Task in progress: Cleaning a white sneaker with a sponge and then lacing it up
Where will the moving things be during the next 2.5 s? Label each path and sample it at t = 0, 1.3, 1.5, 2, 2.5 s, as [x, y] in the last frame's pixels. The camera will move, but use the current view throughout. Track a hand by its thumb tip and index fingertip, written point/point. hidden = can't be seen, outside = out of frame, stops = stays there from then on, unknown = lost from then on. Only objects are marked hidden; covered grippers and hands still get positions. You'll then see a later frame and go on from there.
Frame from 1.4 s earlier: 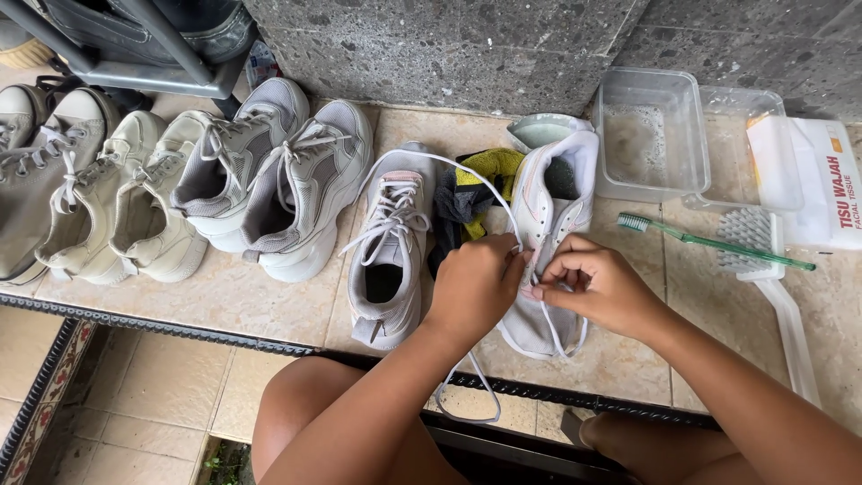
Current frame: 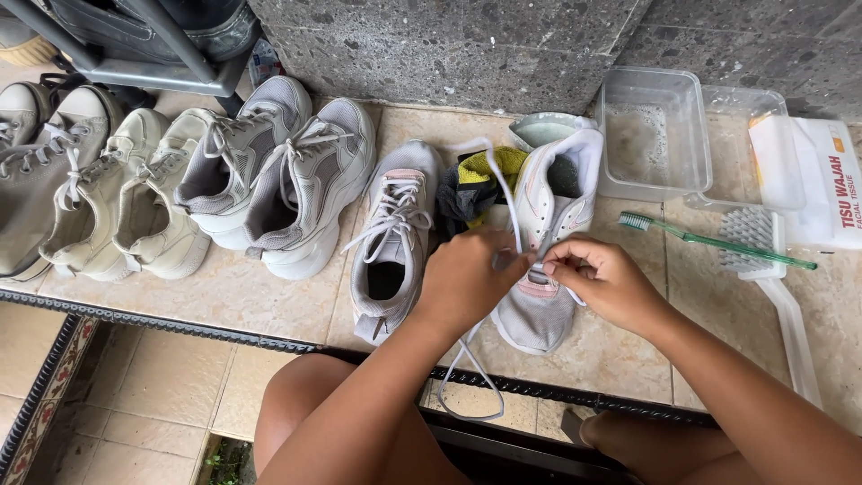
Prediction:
left hand: [527, 258]/[513, 256] [516, 255]/[510, 250] [514, 256]/[508, 248] [496, 241]/[495, 250] [518, 249]/[496, 255]

